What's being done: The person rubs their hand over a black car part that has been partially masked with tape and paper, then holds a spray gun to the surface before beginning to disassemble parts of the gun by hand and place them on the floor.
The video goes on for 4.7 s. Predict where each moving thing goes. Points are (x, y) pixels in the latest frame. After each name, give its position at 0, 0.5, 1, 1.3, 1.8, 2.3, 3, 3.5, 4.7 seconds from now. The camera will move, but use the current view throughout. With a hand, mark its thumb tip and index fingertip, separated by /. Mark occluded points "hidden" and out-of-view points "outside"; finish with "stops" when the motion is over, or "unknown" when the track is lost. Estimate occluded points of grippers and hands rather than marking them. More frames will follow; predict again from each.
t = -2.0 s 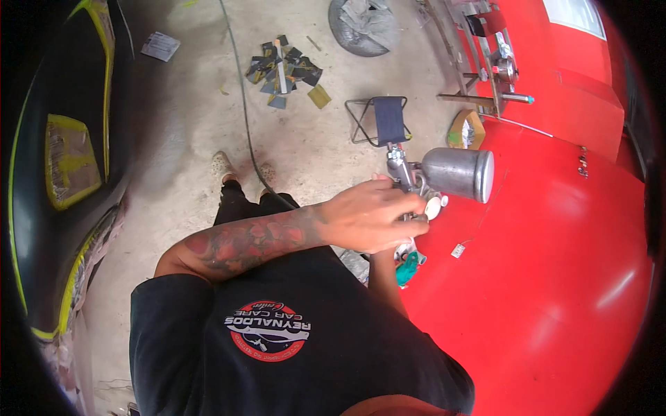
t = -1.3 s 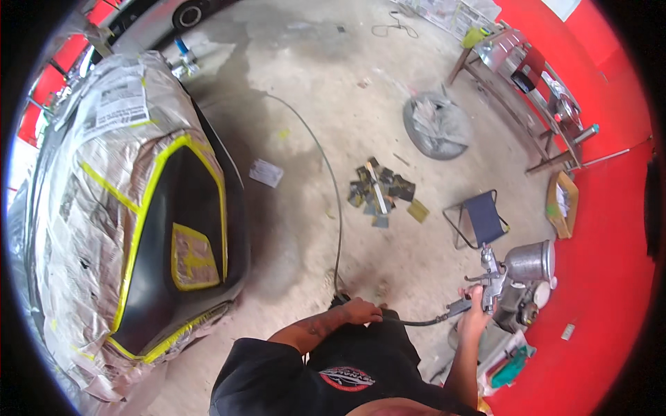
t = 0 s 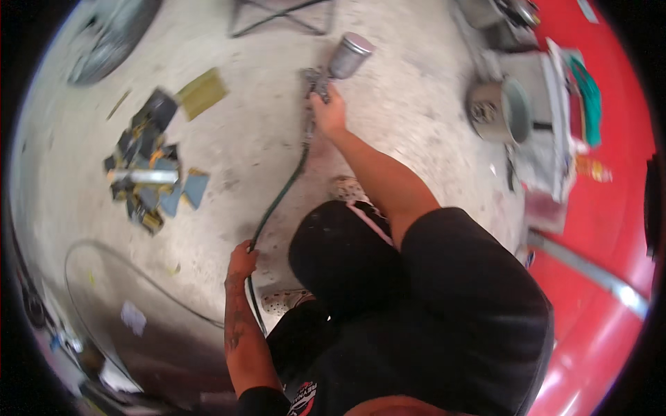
silver spray gun with paint cup: (325, 79) (444, 114) (296, 94) (235, 127) (234, 137) (266, 126) (290, 157) (198, 209) (399, 343)
green air hose: (251, 250) (282, 209) (326, 277) (315, 277) (230, 291) (237, 298) (237, 298) (237, 298) (259, 270)
left hand: (255, 249)/(254, 244) (290, 203)/(286, 193) (244, 325)/(245, 337) (251, 335)/(257, 336) (215, 289)/(204, 298) (218, 299)/(211, 291) (321, 198)/(306, 176) (240, 201)/(225, 190) (388, 321)/(388, 319)
right hand: (313, 92)/(324, 80) (429, 112)/(427, 107) (329, 104)/(325, 96) (268, 120)/(263, 111) (262, 130)/(260, 121) (287, 124)/(294, 124) (311, 160)/(314, 153) (257, 193)/(254, 185) (261, 285)/(263, 286)

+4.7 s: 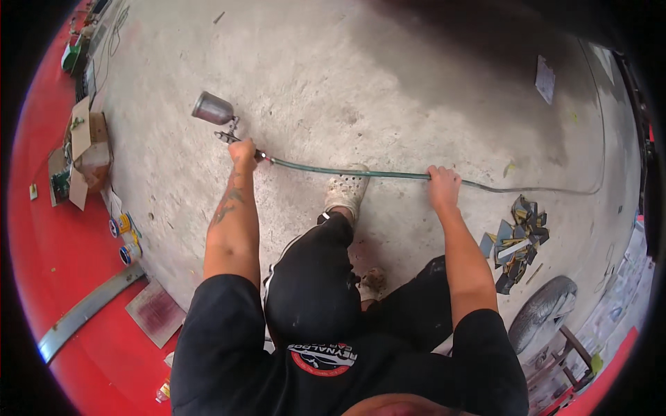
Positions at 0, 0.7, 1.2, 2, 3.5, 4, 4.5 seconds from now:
silver spray gun with paint cup: (227, 126) (229, 117) (235, 113) (242, 110) hidden hidden hidden
green air hose: (429, 176) (416, 177) (461, 200) (461, 200) hidden hidden hidden
left hand: (251, 137)/(251, 139) (259, 122)/(240, 129) (258, 120)/(248, 122) (287, 224)/(287, 219) (45, 150)/(59, 153) (55, 81)/(66, 81) unknown
right hand: (433, 175)/(429, 170) (415, 190)/(417, 181) (467, 236)/(475, 225) (437, 262)/(448, 243) (131, 16)/(156, 4) unknown

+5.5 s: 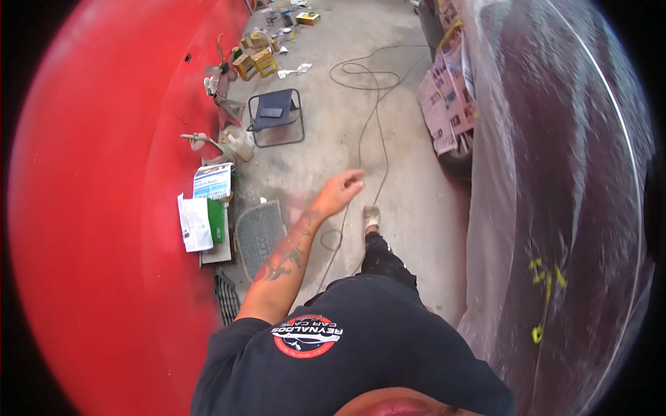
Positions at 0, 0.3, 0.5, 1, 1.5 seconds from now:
left hand: (358, 181)/(356, 171) (293, 227)/(290, 227) (265, 229)/(266, 235) (290, 50)/(288, 53) (286, 49)/(284, 59)
right hand: (418, 302)/(415, 304) (419, 166)/(418, 166) (403, 69)/(402, 69) (398, 138)/(396, 142) (374, 20)/(374, 21)

